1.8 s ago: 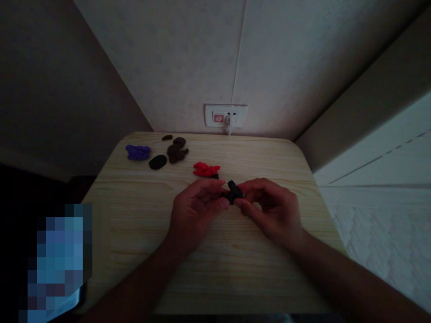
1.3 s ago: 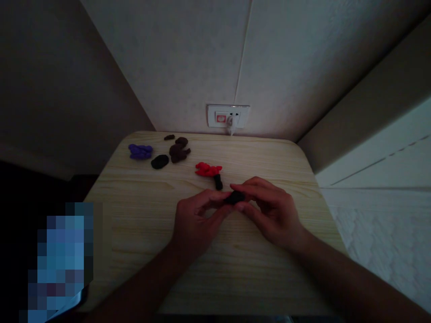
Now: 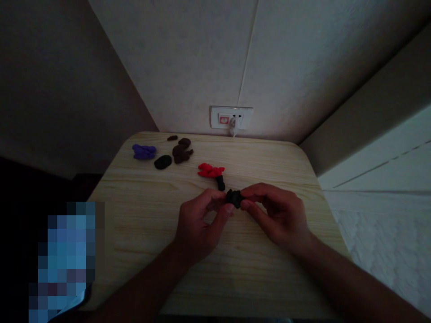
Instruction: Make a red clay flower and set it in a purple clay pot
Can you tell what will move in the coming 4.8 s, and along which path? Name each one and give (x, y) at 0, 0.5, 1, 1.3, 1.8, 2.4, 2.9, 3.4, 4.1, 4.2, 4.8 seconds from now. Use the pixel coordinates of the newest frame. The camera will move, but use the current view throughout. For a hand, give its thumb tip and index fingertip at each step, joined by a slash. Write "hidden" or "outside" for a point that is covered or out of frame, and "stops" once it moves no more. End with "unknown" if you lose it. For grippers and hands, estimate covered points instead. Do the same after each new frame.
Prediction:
small dark clay piece: (234, 198) (235, 201) (235, 205) (233, 208) (237, 207) (237, 199) (231, 200) (236, 208) stops
left hand: (231, 206)/(232, 203) (231, 209)/(235, 214) (236, 212)/(233, 215) (231, 208)/(234, 211) (230, 213)/(235, 209) (231, 199)/(233, 195) (237, 204)/(235, 210) (237, 205)/(236, 222) (233, 199)/(234, 219) (233, 201)/(232, 220) (234, 204)/(233, 216)
right hand: (242, 205)/(241, 197) (238, 210)/(236, 202) (239, 215)/(239, 208) (240, 210)/(237, 206) (241, 209)/(239, 205) (240, 204)/(243, 197) (237, 205)/(238, 200) (243, 208)/(238, 205) (239, 210)/(238, 203) (239, 210)/(238, 204) (240, 204)/(239, 204)

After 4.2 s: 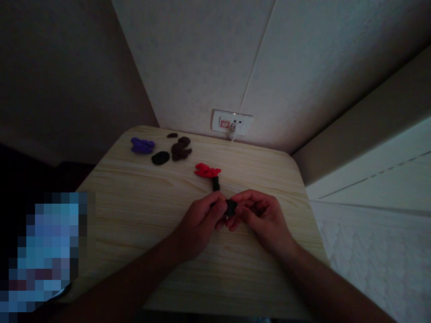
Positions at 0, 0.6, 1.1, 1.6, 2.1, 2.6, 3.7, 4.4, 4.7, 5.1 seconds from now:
small dark clay piece: (230, 208) (230, 206) (231, 209) (229, 205) (225, 205) (227, 203) (231, 204) (223, 192) (223, 196) (224, 199)
left hand: (227, 201)/(224, 219) (228, 204)/(225, 216) (228, 206)/(226, 214) (223, 201)/(220, 198) (222, 207)/(225, 203) (222, 202)/(224, 204) (225, 204)/(231, 207) (221, 195)/(220, 194) (221, 200)/(222, 202) (220, 200)/(225, 206)
right hand: (232, 210)/(231, 205) (234, 205)/(232, 205) (234, 212)/(239, 215) (235, 210)/(240, 213) (229, 214)/(233, 216) (231, 209)/(233, 211) (229, 212)/(237, 215) (227, 206)/(228, 197) (229, 208)/(225, 198) (228, 208)/(224, 202)

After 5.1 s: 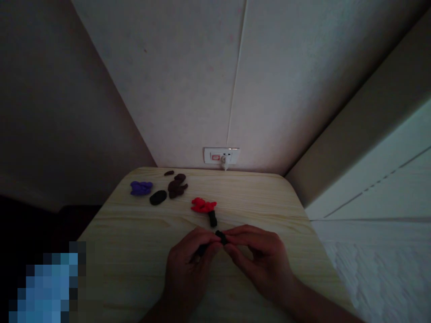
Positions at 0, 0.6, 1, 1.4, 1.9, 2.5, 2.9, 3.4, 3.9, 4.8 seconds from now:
left hand: (216, 238)/(221, 244) (218, 243)/(221, 245) (218, 247)/(219, 251) (219, 247)/(219, 253) (220, 247)/(221, 253) (220, 239)/(218, 241) (221, 236)/(220, 233) (221, 242)/(223, 236) (220, 238)/(222, 237) (220, 243)/(224, 239)
right hand: (225, 247)/(219, 242) (224, 248)/(222, 247) (225, 247)/(224, 249) (225, 244)/(226, 247) (224, 256)/(225, 252) (227, 241)/(228, 245) (228, 238)/(226, 240) (220, 246)/(227, 241) (221, 236)/(227, 241) (224, 243)/(226, 238)

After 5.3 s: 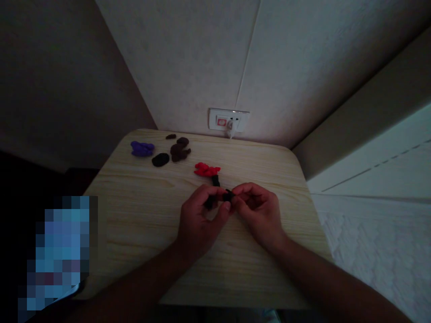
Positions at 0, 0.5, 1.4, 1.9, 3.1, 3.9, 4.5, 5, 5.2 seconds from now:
small dark clay piece: (222, 197) (222, 194) (223, 197) (221, 197) (222, 196) (223, 196) (224, 199) (221, 199) (239, 188)
left hand: (226, 202)/(226, 196) (221, 196)/(223, 194) (226, 200)/(223, 193) (223, 197)/(225, 197) (227, 197)/(228, 201) (230, 198)/(224, 193) (232, 205)/(227, 198) (229, 200)/(227, 197) (222, 202)/(227, 182)
right hand: (225, 201)/(232, 196) (225, 206)/(230, 195) (222, 208)/(231, 204) (225, 206)/(229, 206) (228, 197)/(232, 201) (227, 210)/(222, 202) (233, 204)/(233, 218) (230, 206)/(229, 203) (241, 193)/(240, 191)

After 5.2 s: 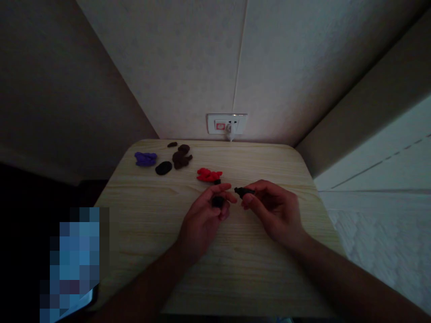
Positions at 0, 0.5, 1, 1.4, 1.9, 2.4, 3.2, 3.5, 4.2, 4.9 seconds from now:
small dark clay piece: (241, 192) (234, 200) (234, 203) (231, 206) (231, 210) (238, 221) (232, 225) (225, 211) (223, 198) (224, 199)
red clay flower with dark stem: (215, 177) (215, 177) (215, 177) (215, 177) (215, 177) (215, 177) (222, 172) (231, 169) (239, 190) (241, 192)
left hand: (225, 208)/(229, 187) (238, 206)/(238, 199) (236, 206)/(239, 205) (235, 204)/(239, 200) (233, 203)/(235, 205) (249, 225)/(250, 223) (245, 225)/(250, 226) (237, 207)/(241, 210) (237, 199)/(231, 195) (235, 201)/(236, 202)
right hand: (244, 197)/(243, 195) (240, 205)/(237, 198) (239, 209)/(230, 203) (237, 212)/(226, 204) (231, 219)/(226, 202) (225, 189)/(229, 186) (221, 181)/(229, 187) (228, 181)/(236, 185) (232, 201)/(233, 201) (237, 203)/(239, 205)

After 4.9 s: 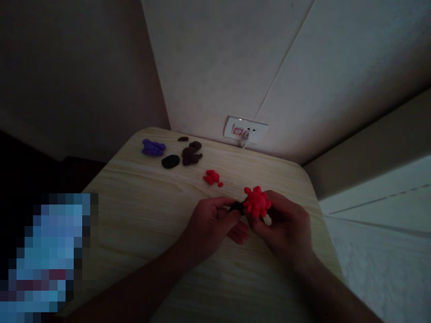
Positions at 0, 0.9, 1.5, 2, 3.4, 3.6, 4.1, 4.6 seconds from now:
red clay flower with dark stem: (257, 203) (248, 207) (247, 202) (255, 201) (264, 189) (261, 185) (256, 180) (245, 190)
left hand: (252, 212)/(247, 212) (250, 211)/(244, 215) (248, 207)/(244, 211) (246, 207)/(242, 209) (245, 210)/(241, 211) (239, 219)/(242, 217) (229, 207)/(233, 200) (236, 200)/(237, 193)
right hand: (249, 213)/(252, 217) (241, 219)/(244, 213) (244, 214)/(245, 209) (248, 212)/(249, 210) (250, 197)/(255, 198) (249, 193)/(255, 193) (247, 191)/(252, 192) (241, 203)/(237, 202)

